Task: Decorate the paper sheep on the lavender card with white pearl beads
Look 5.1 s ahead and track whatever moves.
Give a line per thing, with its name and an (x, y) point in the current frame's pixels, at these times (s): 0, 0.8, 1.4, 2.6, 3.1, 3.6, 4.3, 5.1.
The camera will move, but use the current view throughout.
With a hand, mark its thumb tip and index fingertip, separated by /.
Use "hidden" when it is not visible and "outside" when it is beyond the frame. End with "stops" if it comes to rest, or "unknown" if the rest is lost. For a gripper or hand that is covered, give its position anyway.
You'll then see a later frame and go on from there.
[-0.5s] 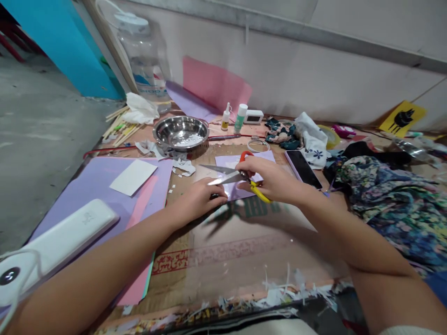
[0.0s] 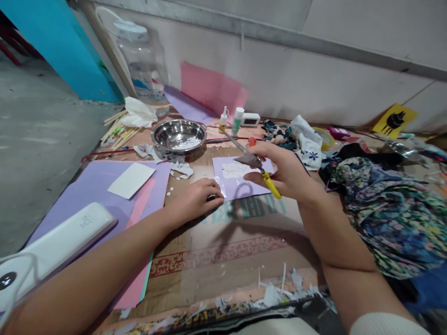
scissors with red and yellow handles: (257, 164) (241, 201) (231, 215) (259, 192) (255, 194) (273, 171) (278, 164) (278, 164)
strip of white pearl beads: (219, 184) (225, 192) (222, 185) (222, 187) (222, 186) (221, 185) (215, 193) (208, 189)
left hand: (222, 199)/(222, 201) (224, 199)/(224, 201) (224, 197)/(224, 200) (222, 191)/(223, 194) (224, 193)/(225, 198) (222, 192)/(222, 195) (218, 184)/(218, 185) (221, 186)/(220, 188)
right hand: (243, 176)/(241, 160) (248, 198)/(236, 200) (236, 214)/(229, 216) (261, 200)/(257, 193) (258, 205)/(254, 197) (272, 180)/(268, 173) (243, 196)/(236, 179) (242, 205)/(241, 204)

